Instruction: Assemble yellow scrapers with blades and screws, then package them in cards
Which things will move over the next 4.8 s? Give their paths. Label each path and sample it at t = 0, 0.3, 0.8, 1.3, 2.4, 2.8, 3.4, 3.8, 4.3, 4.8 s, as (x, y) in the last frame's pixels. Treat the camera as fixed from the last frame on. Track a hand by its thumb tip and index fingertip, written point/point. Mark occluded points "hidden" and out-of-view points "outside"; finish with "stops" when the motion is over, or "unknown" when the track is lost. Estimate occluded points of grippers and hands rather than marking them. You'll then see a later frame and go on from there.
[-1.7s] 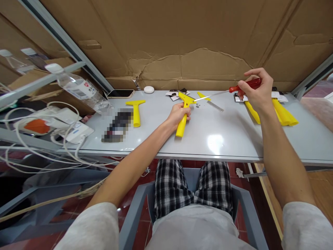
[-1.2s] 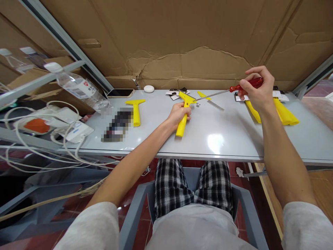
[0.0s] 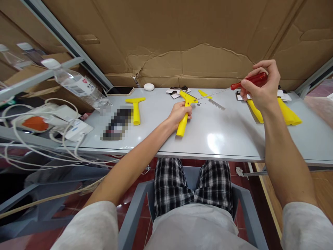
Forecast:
right hand: (238, 83)/(254, 72) (238, 81)/(252, 73) (239, 81)/(252, 74) (239, 84)/(252, 72) (237, 84)/(249, 72) (236, 87)/(250, 68) (236, 84)/(249, 71) (235, 84)/(251, 70) (233, 87)/(251, 70) (232, 88)/(249, 70)

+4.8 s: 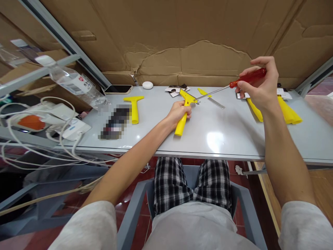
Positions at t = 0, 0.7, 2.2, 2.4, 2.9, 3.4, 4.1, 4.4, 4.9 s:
right hand: (232, 86)/(250, 67) (232, 85)/(249, 68) (235, 85)/(249, 67) (235, 83)/(248, 69) (233, 84)/(247, 69) (230, 86)/(246, 69) (233, 85)/(246, 70) (231, 86)/(247, 69) (232, 84)/(243, 73)

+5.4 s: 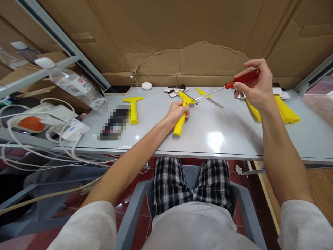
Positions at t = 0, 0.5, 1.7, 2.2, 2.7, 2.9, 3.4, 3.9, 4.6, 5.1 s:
yellow plastic scraper: (183, 113) (182, 113) (183, 113) (185, 116) (187, 117) (188, 119) (194, 121) (196, 122) (196, 122) (195, 118)
red-handled screwdriver: (229, 85) (228, 87) (232, 84) (220, 96) (213, 96) (217, 97) stops
left hand: (190, 112)/(187, 107) (190, 112)/(187, 107) (189, 111)/(186, 105) (195, 110)/(193, 109) (195, 108)/(190, 94) (195, 108)/(190, 98) (193, 104)/(190, 111) (185, 105)/(186, 102) (190, 112)/(189, 105) (189, 103)/(189, 100)
right hand: (228, 87)/(242, 68) (230, 83)/(237, 72) (232, 82)/(244, 80) (224, 99)/(229, 93) (213, 102)/(212, 98) (202, 111)/(199, 104) (204, 109)/(202, 106) (209, 112)/(203, 105) (209, 111)/(206, 104) (203, 107)/(200, 107)

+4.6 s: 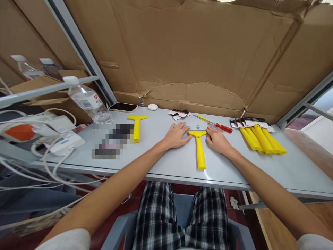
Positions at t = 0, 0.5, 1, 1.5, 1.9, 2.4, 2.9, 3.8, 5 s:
left hand: (191, 136)/(190, 128) (192, 128)/(191, 125) (194, 133)/(199, 124) (192, 135)/(195, 131) (191, 134)/(195, 133) (190, 134)/(192, 128) (191, 134)/(193, 132) stops
right hand: (208, 136)/(205, 130) (204, 133)/(201, 132) (195, 138)/(198, 130) (201, 133)/(202, 132) (212, 131)/(208, 129) (204, 127)/(200, 126) (202, 127)/(200, 127) (203, 128)/(204, 130) (200, 134)/(200, 135)

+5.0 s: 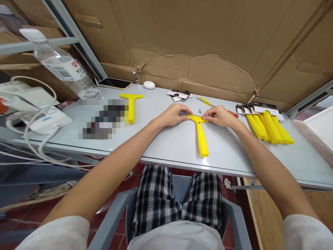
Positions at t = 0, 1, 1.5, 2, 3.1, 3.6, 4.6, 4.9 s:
yellow plastic scraper: (200, 134) (201, 134) (201, 135) (199, 136) (198, 135) (198, 135) (186, 132) (184, 128)
left hand: (190, 119)/(193, 115) (190, 119)/(192, 115) (189, 119)/(192, 115) (190, 119)/(192, 115) (183, 111)/(186, 106) (181, 110)/(186, 108) (192, 130)/(195, 129) (190, 126)/(191, 127)
right hand: (202, 118)/(202, 120) (210, 120)/(204, 121) (209, 120)/(203, 120) (210, 120)/(202, 121) (211, 115)/(204, 112) (212, 117)/(204, 116) (210, 113)/(203, 111) (205, 113)/(200, 112)

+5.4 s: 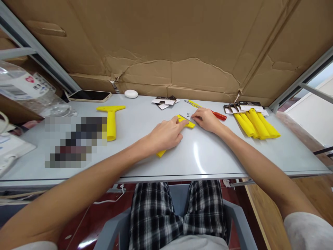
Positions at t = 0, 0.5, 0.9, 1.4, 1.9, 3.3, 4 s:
yellow plastic scraper: (174, 135) (170, 133) (172, 127) (177, 128) (178, 130) (184, 140) (184, 141)
left hand: (179, 132)/(186, 124) (178, 127)/(188, 120) (180, 122)/(189, 112) (184, 126)/(190, 114) (190, 129)/(193, 116) (192, 135)/(190, 122) (194, 135)/(192, 122)
right hand: (195, 117)/(190, 120) (198, 118)/(194, 121) (200, 121)/(194, 123) (203, 117)/(199, 118) (196, 119)/(198, 115) (191, 122)/(197, 113) (191, 123)/(197, 113)

